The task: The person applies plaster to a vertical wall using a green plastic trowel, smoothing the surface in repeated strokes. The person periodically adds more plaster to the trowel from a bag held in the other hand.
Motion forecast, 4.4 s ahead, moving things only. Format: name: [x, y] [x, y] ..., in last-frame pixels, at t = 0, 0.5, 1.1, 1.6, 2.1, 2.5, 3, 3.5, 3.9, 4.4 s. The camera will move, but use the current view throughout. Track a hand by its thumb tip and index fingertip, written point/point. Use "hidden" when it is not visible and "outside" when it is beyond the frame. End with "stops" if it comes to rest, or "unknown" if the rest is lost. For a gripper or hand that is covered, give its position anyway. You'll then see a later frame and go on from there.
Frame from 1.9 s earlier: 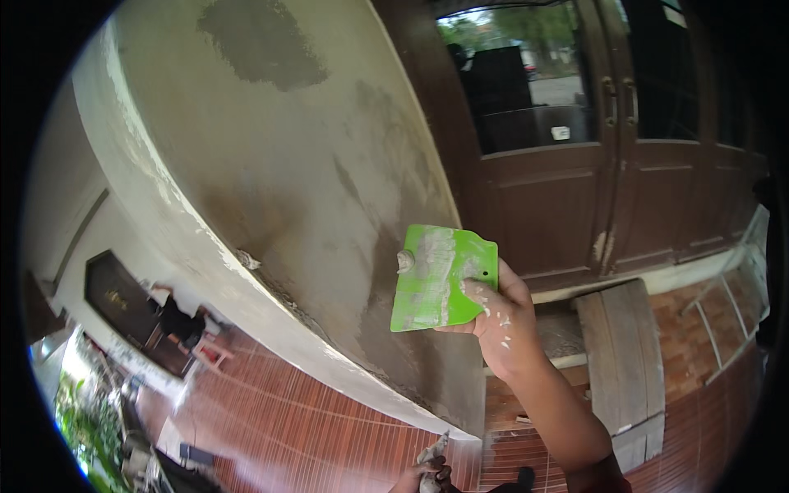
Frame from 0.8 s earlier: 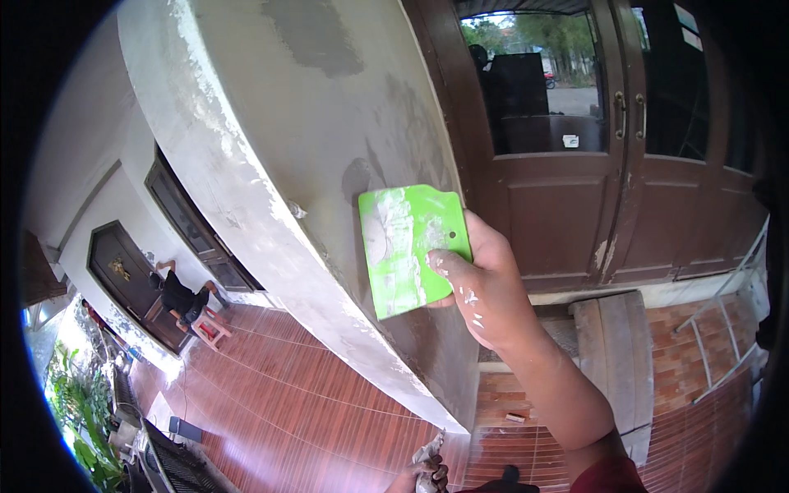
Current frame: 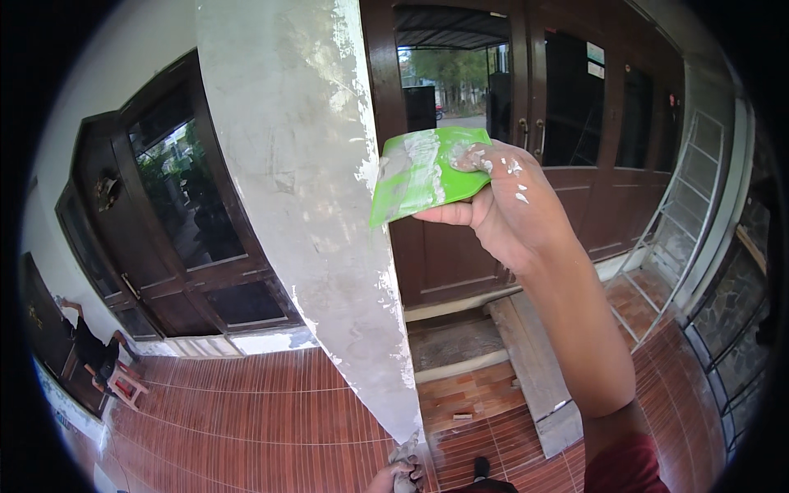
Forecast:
green plastic trowel: [428, 173] [454, 179] [382, 247] [392, 171] [412, 221] [371, 218] [401, 170] [436, 266] [444, 279] [390, 188]
small plastic bag of plaster: [406, 466] [398, 469] [438, 453] [462, 447] [469, 433] [459, 440] [434, 439] [433, 427] [441, 413] [466, 401]
left hand: [409, 467]/[407, 461] [400, 473]/[402, 471] [440, 451]/[437, 445] [468, 447]/[460, 445] [482, 436]/[466, 422] [470, 442]/[453, 427] [428, 424]/[435, 423] [434, 426]/[436, 427] [446, 413]/[444, 414] [469, 399]/[463, 394]
right hand: [464, 143]/[432, 145] [463, 188]/[467, 156] [399, 294]/[393, 250] [403, 201]/[400, 174] [431, 247]/[426, 223] [388, 256]/[380, 220] [406, 193]/[400, 172] [448, 285]/[442, 264] [464, 278]/[451, 273] [393, 222]/[397, 179]

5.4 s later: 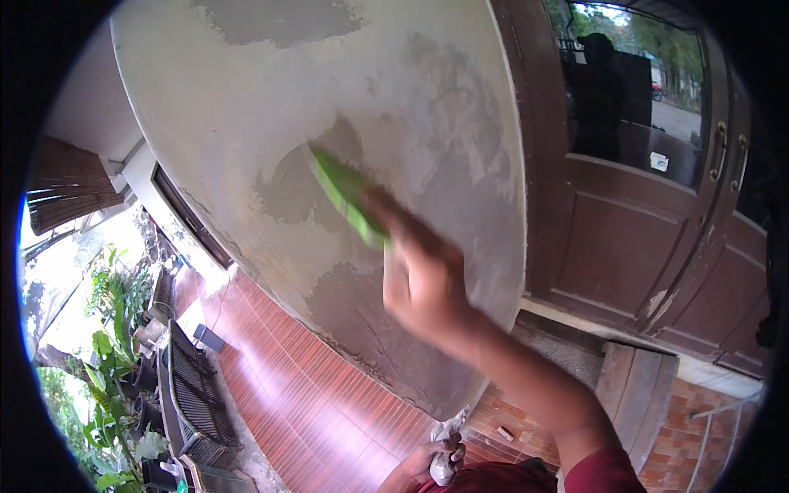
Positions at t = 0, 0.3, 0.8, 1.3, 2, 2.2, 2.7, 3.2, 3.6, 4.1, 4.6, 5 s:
green plastic trowel: [345, 197] [306, 287] [305, 279] [330, 253] [338, 332] [515, 354] [556, 371] [534, 204] [490, 187] [484, 152] [498, 146] [490, 201]
small plastic bag of plaster: [445, 450] [442, 456] [440, 460] [437, 454] [448, 450] [438, 443] [442, 429] [491, 364] [510, 353] [518, 354] [517, 364] [524, 350]
left hand: [450, 448]/[451, 445] [443, 453]/[454, 442] [444, 457]/[448, 452] [440, 455]/[442, 451] [450, 452]/[451, 448] [435, 453]/[438, 449] [443, 428]/[441, 428] [498, 367]/[497, 374] [517, 354]/[518, 361] [523, 354]/[527, 362] [519, 363]/[525, 375] [528, 349]/[533, 362]
right hand: [401, 244]/[371, 195] [333, 321]/[303, 296] [323, 319]/[300, 288] [345, 290]/[325, 258] [370, 365]/[362, 340] [527, 370]/[526, 364] [566, 378]/[567, 372] [539, 207]/[538, 202] [492, 216]/[496, 184] [474, 183]/[488, 146] [499, 171]/[509, 146] [498, 219]/[496, 197]

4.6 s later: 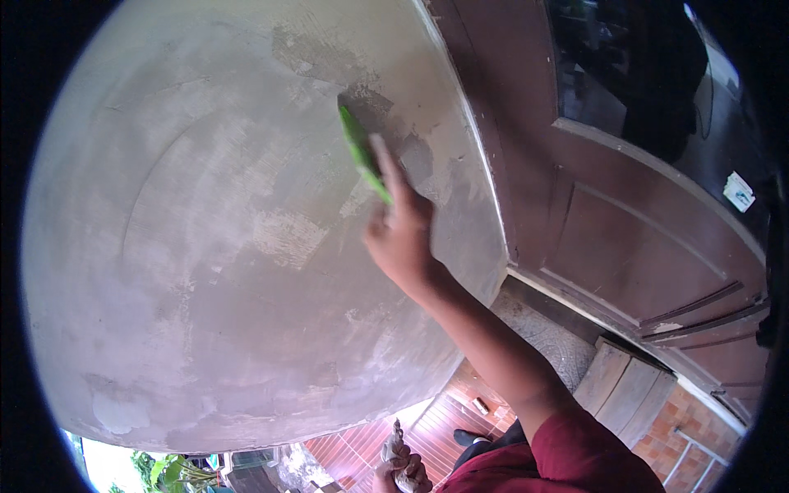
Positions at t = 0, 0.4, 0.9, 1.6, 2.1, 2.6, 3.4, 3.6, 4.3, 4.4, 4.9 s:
green plastic trowel: [362, 150] [323, 304] [341, 185] [415, 181] [427, 246] [266, 293] [304, 293] [361, 127] [397, 155] [333, 212] [453, 223]
small plastic bag of plaster: [398, 456] [404, 451] [403, 459] [403, 464] [407, 460] [405, 463] [403, 457] [401, 463] [416, 463] [417, 463] [423, 460]
left hand: [400, 457]/[403, 471] [407, 453]/[409, 467] [406, 460]/[413, 458] [410, 466]/[411, 471] [410, 460]/[412, 469] [411, 470]/[413, 465] [406, 459]/[407, 459] [404, 465]/[406, 466] [420, 465]/[423, 471] [422, 464]/[425, 472] [425, 458]/[429, 470]
right hand: [374, 199]/[382, 150] [343, 327]/[332, 296] [328, 237]/[340, 181] [405, 210]/[420, 175] [428, 279]/[426, 268] [281, 336]/[248, 318] [341, 323]/[320, 311] [379, 165]/[373, 131] [403, 196]/[393, 165] [339, 261]/[315, 241] [436, 234]/[444, 208]

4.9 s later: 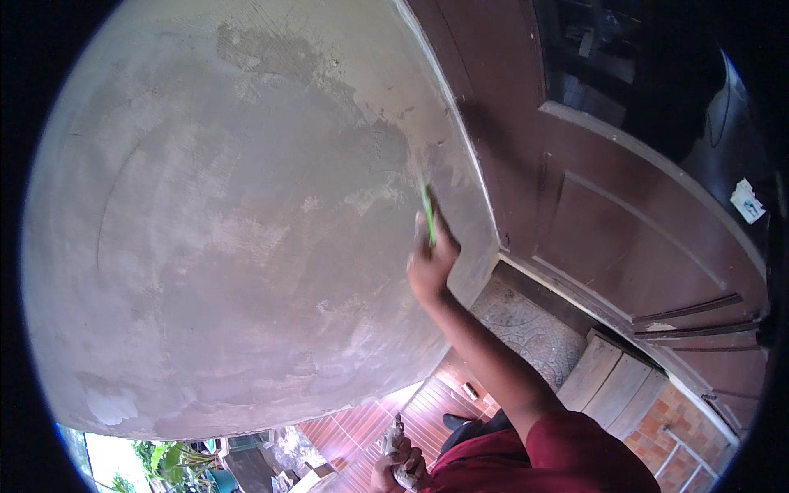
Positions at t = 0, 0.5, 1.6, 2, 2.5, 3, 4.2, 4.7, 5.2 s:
green plastic trowel: [428, 213] [284, 347] [410, 163] [302, 327] [283, 239] [297, 237] [251, 444] [211, 444] [141, 455]
small plastic bag of plaster: [398, 452] [398, 452] [388, 457] [395, 451] [397, 456] [386, 469] [283, 492] [250, 443] [239, 406]
left hand: [400, 450]/[404, 462] [400, 455]/[405, 463] [393, 461]/[397, 459] [401, 457]/[406, 454] [401, 462]/[405, 460] [387, 474]/[391, 472] outside/[288, 492] [251, 451]/[253, 449] [238, 413]/[242, 409]
right hand: [409, 224]/[417, 198] [318, 362]/[296, 358] [407, 189]/[412, 160] [335, 349]/[314, 349] [303, 282]/[268, 272] [301, 264]/[289, 237] [264, 465]/[264, 452] [220, 465]/[222, 457] [150, 462]/[142, 462]

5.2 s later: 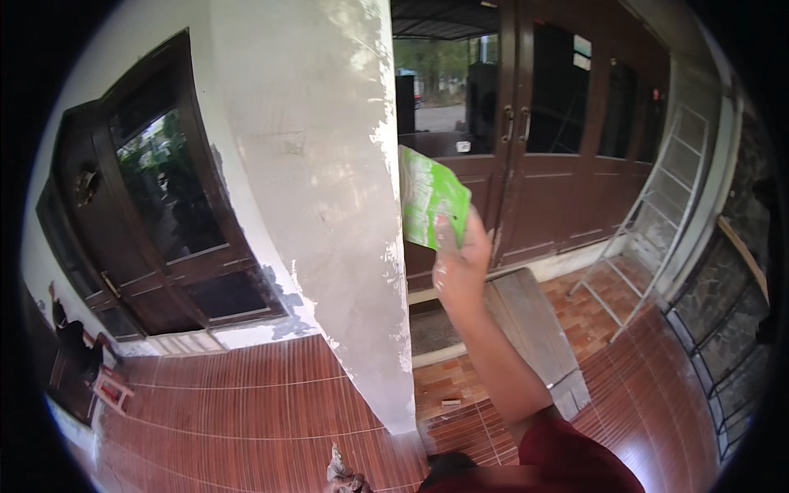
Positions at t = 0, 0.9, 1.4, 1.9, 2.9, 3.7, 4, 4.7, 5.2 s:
green plastic trowel: [432, 200] [419, 231] [448, 266] [440, 317] [426, 188] [496, 178] [492, 297] [450, 304] [420, 111]
small plastic bag of plaster: [339, 472] [324, 487] [344, 486] [357, 467] [355, 435] [362, 441] [373, 441] [446, 415] [435, 427]
left hand: [346, 480]/[344, 475] outside outside/[346, 489] [360, 475]/[362, 464] [357, 437]/[359, 438] [360, 438]/[362, 440] [375, 435]/[374, 439] [450, 414]/[442, 405] [441, 430]/[441, 433]
right hand: [441, 217]/[442, 194] [415, 255]/[425, 222] [459, 305]/[478, 277] [463, 311]/[459, 299] [434, 164]/[420, 164] [527, 185]/[524, 180] [512, 308]/[506, 303] [465, 303]/[460, 299] [431, 131]/[427, 112]

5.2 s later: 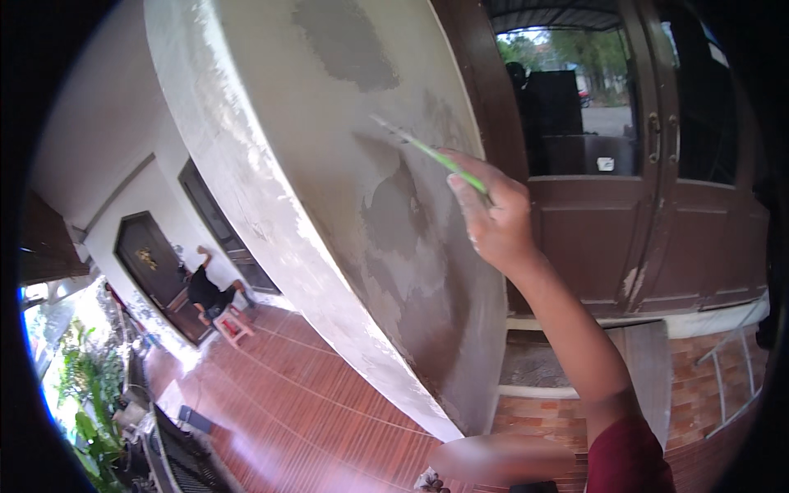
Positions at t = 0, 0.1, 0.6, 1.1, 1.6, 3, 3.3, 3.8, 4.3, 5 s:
green plastic trowel: [438, 157] [416, 177] [445, 267] [431, 332] [389, 261] [390, 212] [420, 343] [374, 210] [448, 282] [460, 310]
small plastic bag of plaster: [428, 481] [425, 476] [415, 481] [472, 473] [491, 474] [513, 453] [509, 467] stops
left hand: [430, 486]/[430, 488] [425, 485]/[425, 486] [419, 484]/[420, 485] [471, 469]/[464, 456] [488, 472]/[490, 469] [516, 452]/[514, 448] [510, 465]/[506, 457] [515, 457]/[513, 454] [515, 458]/[510, 449] [510, 458]/[509, 456]
right hand: [458, 182]/[449, 157] [444, 196]/[425, 172] [475, 284]/[452, 275] [455, 349]/[438, 344] [416, 297]/[394, 280] [417, 240]/[396, 220] [448, 364]/[427, 363] [396, 237]/[371, 230] [470, 298]/[453, 291] [484, 315]/[466, 321]

